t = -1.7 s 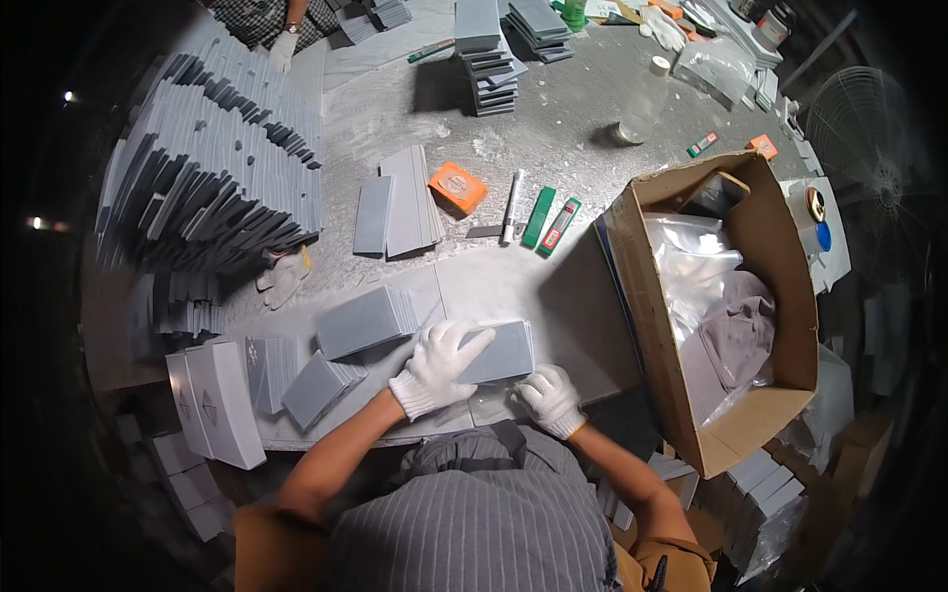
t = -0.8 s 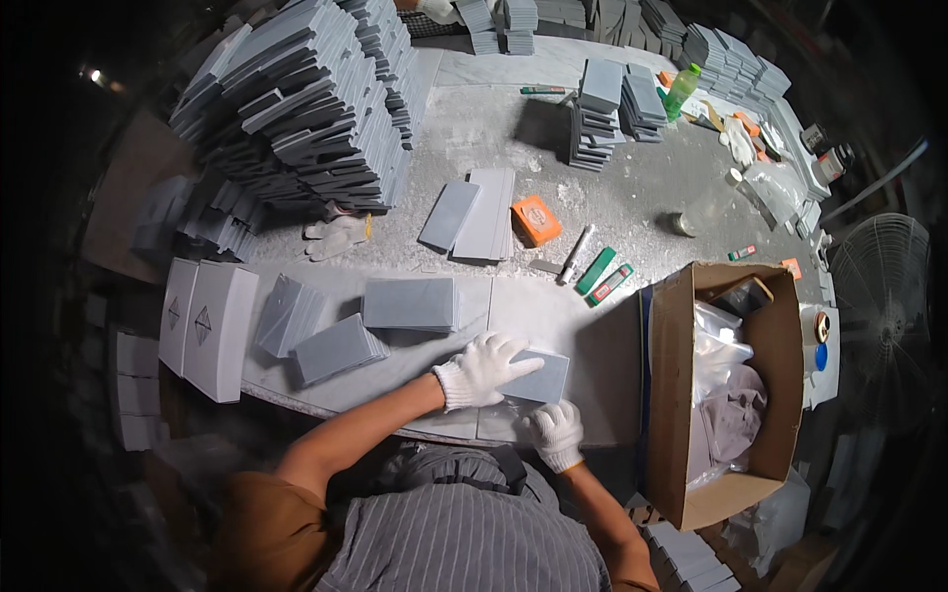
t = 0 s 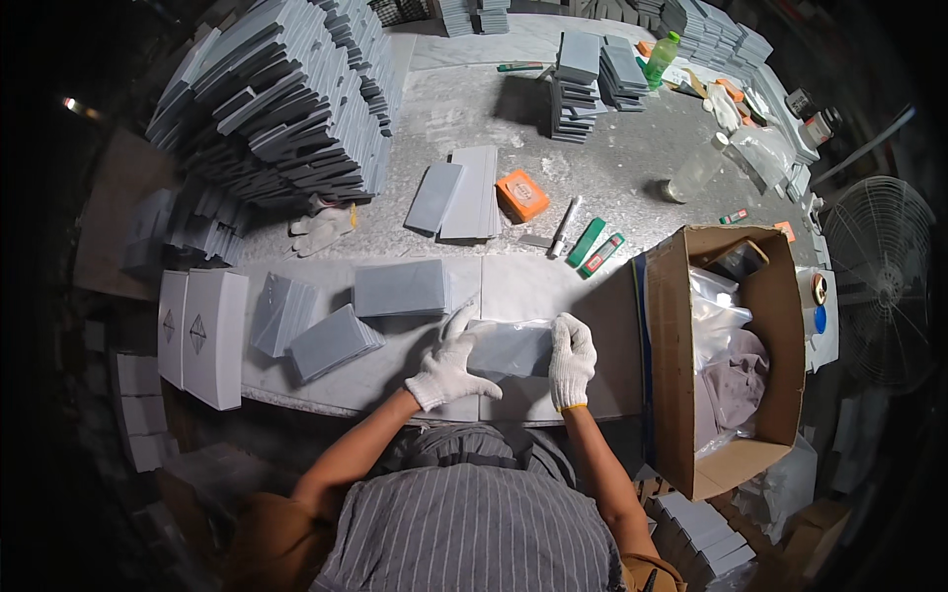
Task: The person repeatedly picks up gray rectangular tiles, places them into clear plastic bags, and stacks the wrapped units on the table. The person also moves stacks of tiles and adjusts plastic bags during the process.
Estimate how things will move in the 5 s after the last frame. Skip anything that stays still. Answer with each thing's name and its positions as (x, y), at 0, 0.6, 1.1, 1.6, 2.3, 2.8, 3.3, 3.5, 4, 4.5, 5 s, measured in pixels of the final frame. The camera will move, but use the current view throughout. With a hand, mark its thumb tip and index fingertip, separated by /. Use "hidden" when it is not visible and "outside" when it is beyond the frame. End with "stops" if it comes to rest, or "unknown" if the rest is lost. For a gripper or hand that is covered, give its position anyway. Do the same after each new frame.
clear plastic bag: (514, 340) (521, 303) (521, 295) (519, 311) (519, 312) (520, 324) (519, 322) (518, 318) (509, 328) (511, 328) (528, 301)
small stack of gray tiles: (579, 55) (579, 55) (579, 55) (579, 55) (579, 55) (579, 55) (579, 55) (579, 55) (576, 50) (577, 45) (530, 316)
left hand: (497, 388)/(486, 326) (505, 257)/(504, 258) (492, 255)/(492, 266) (495, 307)/(497, 305) (474, 262)/(469, 251) (435, 216)/(427, 189) (433, 216)/(424, 193) (445, 211)/(435, 194) (596, 64)/(557, 43) (590, 59)/(552, 37) (494, 347)/(531, 287)
right hand: (558, 324)/(560, 318) (552, 319)/(557, 313) (555, 305)/(552, 310) (550, 301)/(545, 301) (546, 302)/(549, 321) (545, 311)/(547, 328) (543, 306)/(546, 327) (542, 303)/(549, 327) (537, 312)/(538, 331) (538, 311)/(539, 330) (541, 303)/(547, 322)

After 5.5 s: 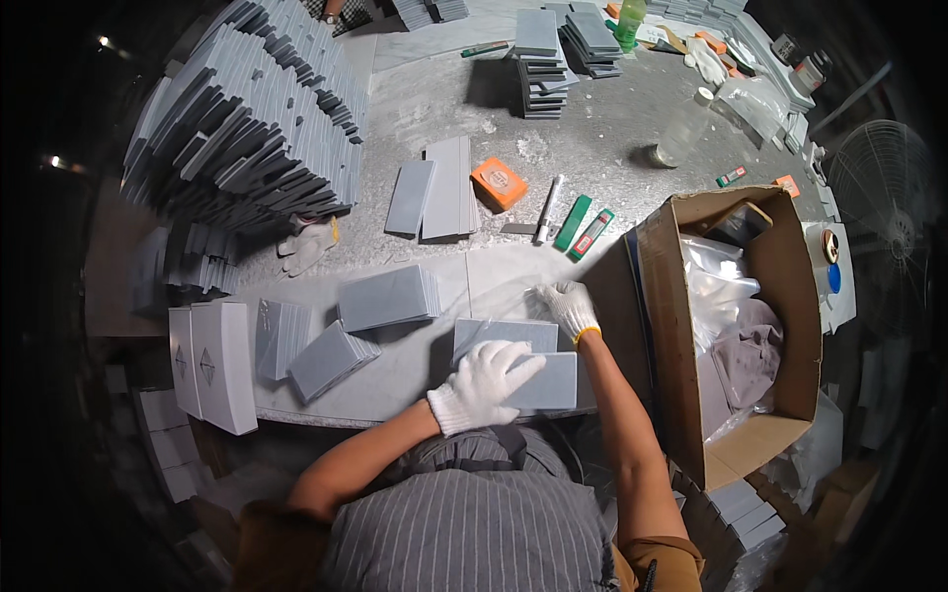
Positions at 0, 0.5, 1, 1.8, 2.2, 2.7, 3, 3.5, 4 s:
stack of gray tiles: (505, 336) (505, 336) (505, 336) (507, 356) (498, 355) (513, 351) (519, 348) (504, 349) (505, 347)
clear plastic bag: (514, 297) (507, 295) (512, 292) (511, 291) (502, 321) (514, 354) (522, 349) (502, 347) (504, 345)
small stack of gray tiles: (529, 380) (505, 374) (510, 351) (511, 345) (505, 346) (517, 344) (522, 342) (506, 342) (507, 340)
left hand: (513, 405)/(538, 361) (488, 403)/(513, 356) (491, 383)/(520, 339) (497, 349)/(455, 285) (485, 327)/(485, 300) (504, 367)/(514, 344) (515, 376)/(534, 343) (489, 373)/(503, 319) (482, 368)/(505, 323)
right hand: (538, 288)/(544, 305) (533, 283)/(533, 295) (536, 282)/(539, 297) (547, 272)/(545, 280) (549, 357)/(545, 342) (549, 387)/(541, 379) (565, 396)/(573, 375) (513, 378)/(526, 318) (519, 374)/(524, 315)

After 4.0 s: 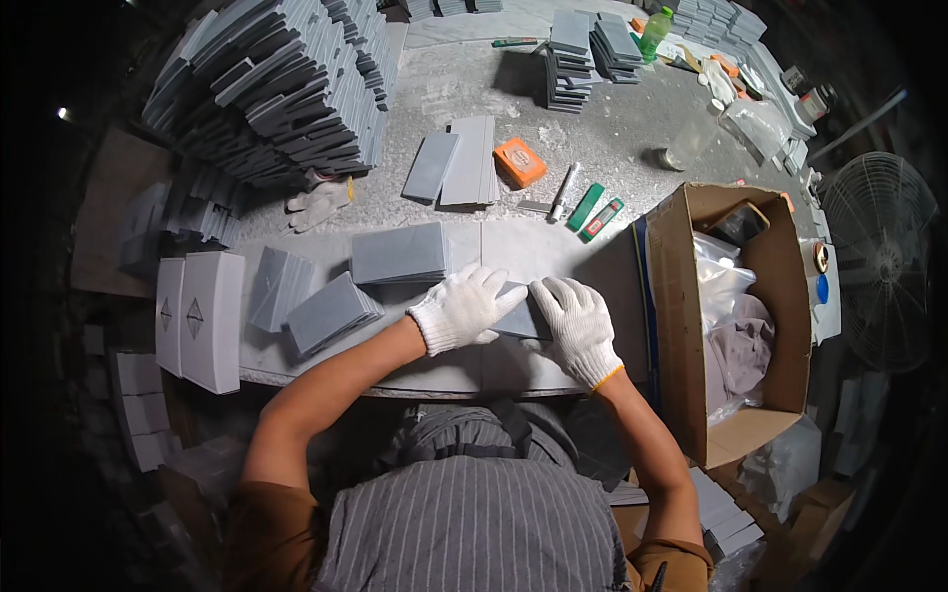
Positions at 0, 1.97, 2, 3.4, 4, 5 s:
stack of gray tiles: (518, 311) (431, 337) (420, 334) (420, 334) hidden hidden
clear plastic bag: (518, 308) (431, 337) (420, 334) (420, 334) hidden hidden
small stack of gray tiles: (518, 308) (436, 333) (433, 332) hidden hidden hidden
white cardboard box with diamond window lid: hidden hidden hidden hidden (578, 582) outside
left hand: (490, 335)/(519, 289) (392, 349)/(384, 335) (385, 353)/(379, 337) (346, 494)/(363, 497) (467, 517)/(469, 515) (579, 573)/(593, 572)
right hand: (527, 343)/(539, 283) (484, 321)/(486, 300) (491, 317)/(496, 293) (333, 466)/(322, 463) (334, 458)/(340, 452) (380, 507)/(386, 499)

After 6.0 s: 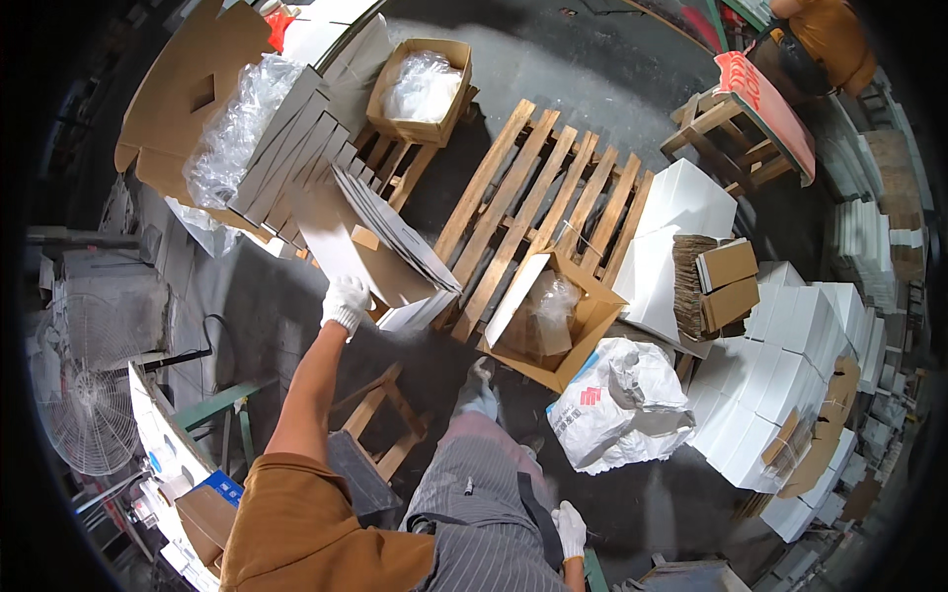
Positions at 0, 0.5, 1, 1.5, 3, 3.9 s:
white cardboard box with diamond window lid: (364, 266) (351, 291) (322, 308) outside outside outside
left hand: (363, 298)/(359, 290) (334, 278)/(337, 272) (315, 291)/(310, 289) (485, 550)/(483, 536) outside outside
right hand: (562, 511)/(561, 503) (562, 494)/(562, 485) (562, 475)/(560, 481) (561, 478)/(605, 436) outside outside

